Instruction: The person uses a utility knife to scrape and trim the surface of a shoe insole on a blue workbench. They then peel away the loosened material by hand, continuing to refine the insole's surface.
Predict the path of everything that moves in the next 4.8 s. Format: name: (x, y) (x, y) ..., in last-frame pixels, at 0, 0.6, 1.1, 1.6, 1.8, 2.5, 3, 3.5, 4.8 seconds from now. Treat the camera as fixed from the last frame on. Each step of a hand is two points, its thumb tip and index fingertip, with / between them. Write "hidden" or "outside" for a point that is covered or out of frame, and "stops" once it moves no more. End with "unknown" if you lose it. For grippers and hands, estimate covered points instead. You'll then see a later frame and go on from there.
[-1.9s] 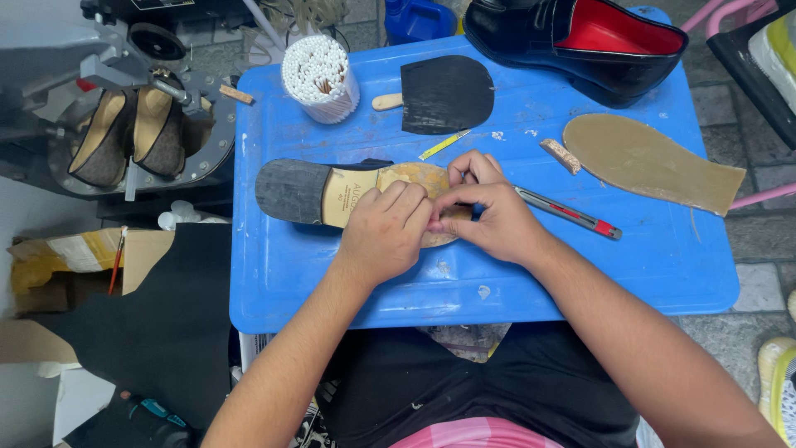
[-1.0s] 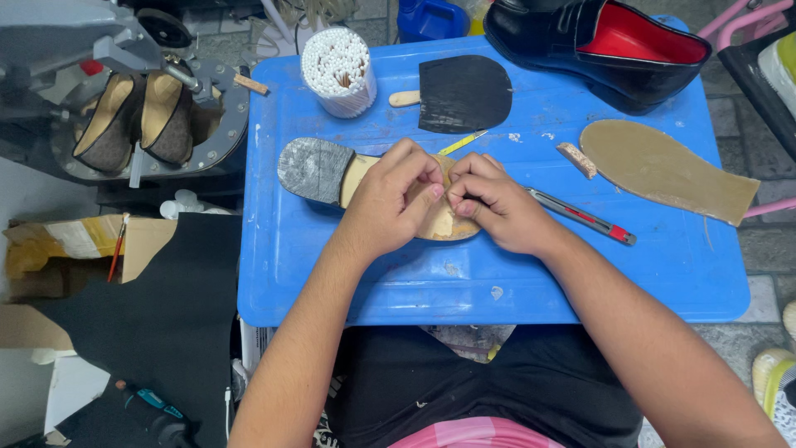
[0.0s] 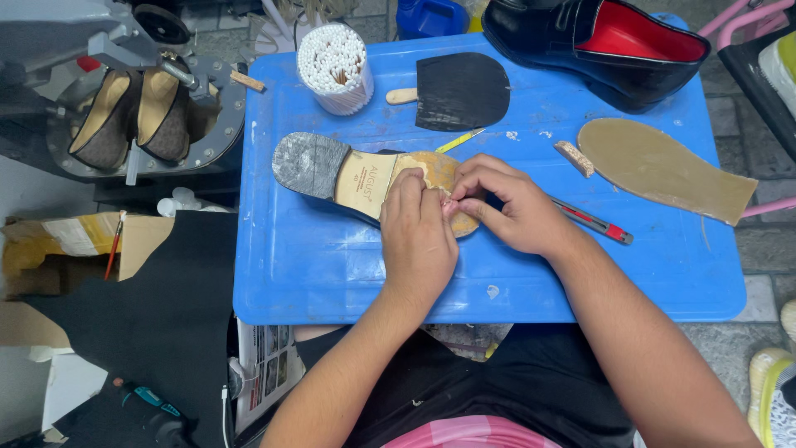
left hand: (449, 203)/(441, 197) (426, 195)/(423, 180) (441, 186)/(433, 175) (424, 168)/(422, 165) (429, 177)/(424, 161) (438, 173)/(439, 154) (449, 205)/(453, 194) (458, 199)/(458, 190) (459, 225)/(469, 210)
right hand: (460, 210)/(456, 202) (458, 209)/(451, 191) (455, 217)/(456, 193) (454, 216)/(457, 194) (460, 214)/(451, 192) (470, 191)/(465, 185) (472, 189)/(474, 186) (476, 202)/(482, 183) (461, 208)/(451, 191)

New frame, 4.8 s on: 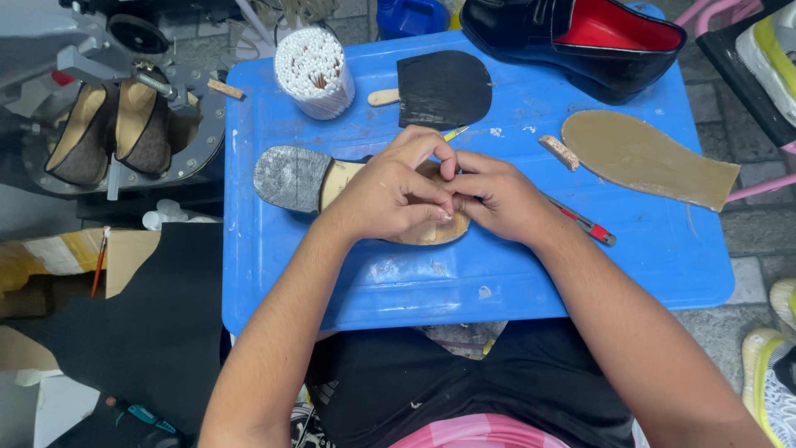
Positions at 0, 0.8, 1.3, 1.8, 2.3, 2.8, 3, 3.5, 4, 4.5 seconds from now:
loafer with worn tan sole and black heel: (362, 193) (359, 197) (360, 198) (363, 197) (357, 200) (360, 195) (357, 203) (354, 207) (354, 206) (360, 201)
left hand: (443, 226)/(452, 210) (430, 201)/(433, 192) (457, 207)/(459, 194) (457, 202)/(459, 190) (457, 205)/(458, 199) (457, 210)/(455, 197) (460, 207)/(455, 193) (433, 195)/(429, 187) (453, 207)/(461, 188) (407, 223)/(415, 169)
right hand: (445, 209)/(434, 192) (471, 164)/(476, 172) (460, 194)/(455, 159) (456, 207)/(455, 145) (461, 211)/(451, 162) (491, 168)/(493, 151) (489, 173)/(486, 160) (450, 200)/(449, 170) (458, 194)/(449, 164) (455, 189)/(448, 174)

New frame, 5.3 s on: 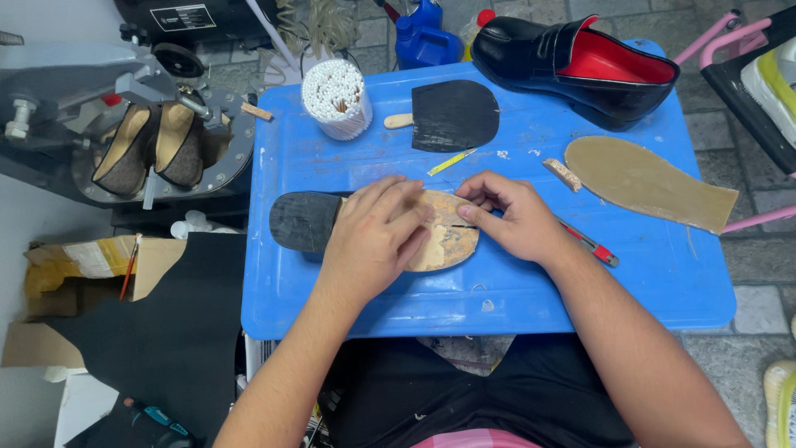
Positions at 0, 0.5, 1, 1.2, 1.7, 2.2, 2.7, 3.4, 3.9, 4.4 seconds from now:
left hand: (424, 234)/(424, 213) (423, 223)/(419, 196) (427, 208)/(424, 196) (430, 214)/(424, 206) (426, 210)/(422, 203) (412, 192)/(411, 183) (424, 219)/(418, 210) (428, 222)/(422, 203) (425, 182)/(417, 167) (411, 178)/(408, 166)
right hand: (460, 212)/(459, 197) (460, 210)/(459, 197) (446, 216)/(466, 198) (431, 224)/(448, 202) (431, 226)/(429, 166) (433, 207)/(441, 194) (450, 191)/(456, 178) (454, 205)/(444, 182) (439, 212)/(448, 196) (433, 211)/(436, 203)

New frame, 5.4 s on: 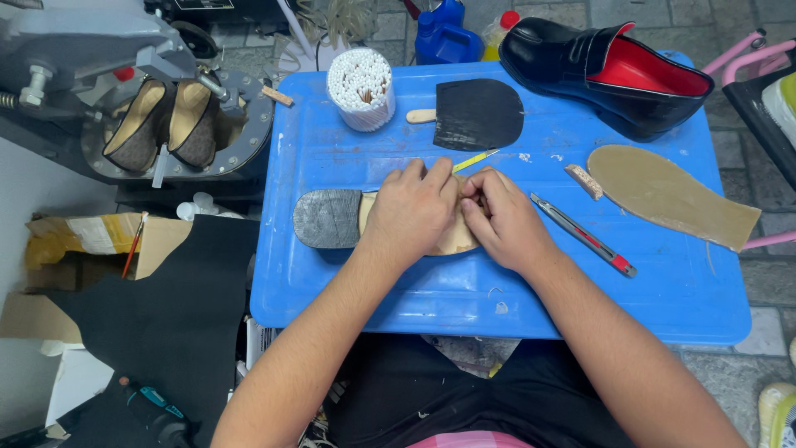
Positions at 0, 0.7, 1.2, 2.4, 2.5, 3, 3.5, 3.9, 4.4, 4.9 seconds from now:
left hand: (448, 207)/(441, 193) (444, 174)/(442, 169) (452, 206)/(449, 199) (454, 215)/(462, 189) (458, 219)/(464, 192) (452, 201)/(455, 184) (454, 198)/(455, 176) (465, 189)/(458, 183) (451, 192)/(453, 181) (464, 203)/(465, 188)
right hand: (465, 205)/(470, 194) (457, 208)/(464, 203) (475, 191)/(473, 181) (460, 204)/(466, 204) (461, 200)/(468, 205) (464, 192)/(469, 201) (452, 218)/(463, 197) (457, 198)/(459, 188) (465, 192)/(467, 200) (464, 190)/(467, 195)

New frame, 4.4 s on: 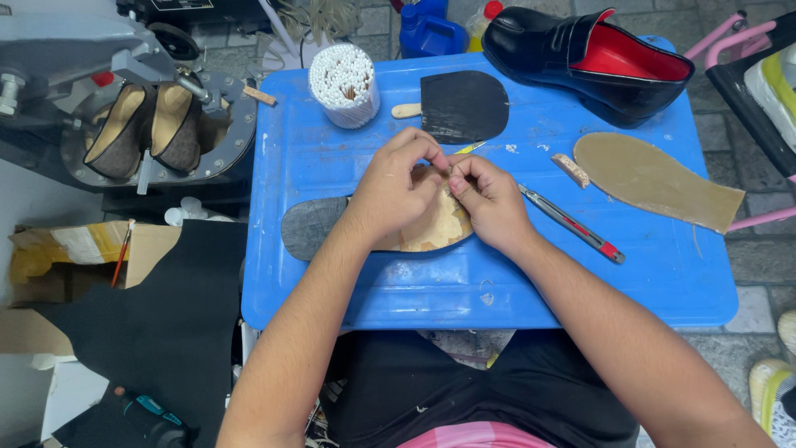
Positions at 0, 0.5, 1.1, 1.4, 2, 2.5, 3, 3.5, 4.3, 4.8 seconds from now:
left hand: (436, 180)/(437, 168) (450, 190)/(449, 175) (446, 175)/(442, 165) (453, 150)/(447, 153) (451, 142)/(445, 147) (432, 189)/(431, 181) (445, 208)/(437, 195) (443, 195)/(435, 186) (417, 201)/(423, 181) (440, 208)/(436, 201)
right hand: (450, 179)/(454, 187) (450, 178)/(453, 183) (443, 195)/(449, 177) (452, 184)/(447, 168) (488, 151)/(473, 157) (473, 157)/(467, 174) (460, 173)/(453, 185) (465, 178)/(455, 179) (439, 203)/(444, 203) (445, 194)/(448, 201)

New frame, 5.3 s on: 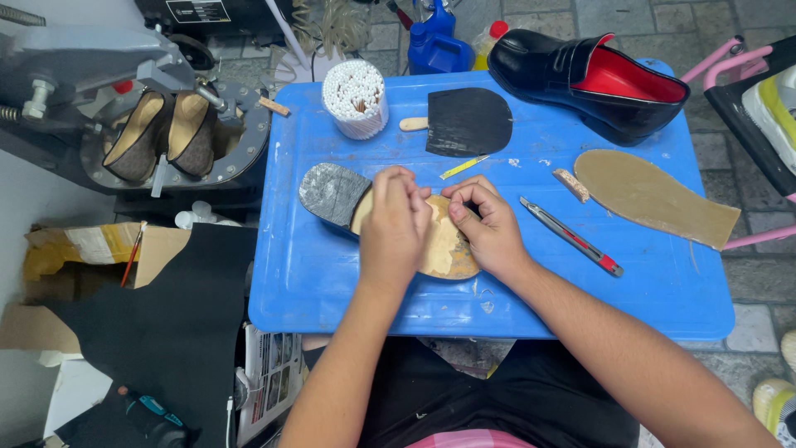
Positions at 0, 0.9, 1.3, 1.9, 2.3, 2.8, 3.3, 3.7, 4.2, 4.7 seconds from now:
loafer with worn tan sole and black heel: (393, 220) (393, 221) (395, 222) (398, 224) (400, 222) (396, 222) (397, 228) (394, 240) (393, 228) (393, 231)
left hand: (417, 195)/(413, 192) (451, 211)/(446, 204) (451, 202)/(446, 197) (453, 202)/(452, 200) (444, 205)/(451, 175) (458, 204)/(456, 194) (458, 196)/(455, 199) (458, 182)/(451, 185) (462, 225)/(459, 207) (461, 198)/(459, 188)
right hand: (449, 206)/(452, 212) (455, 205)/(461, 206) (458, 196)/(467, 196) (456, 216)/(457, 195) (458, 200)/(461, 200) (462, 195)/(463, 199) (466, 192)/(468, 194) (475, 177)/(475, 179) (491, 162)/(479, 180) (490, 176)/(478, 178)

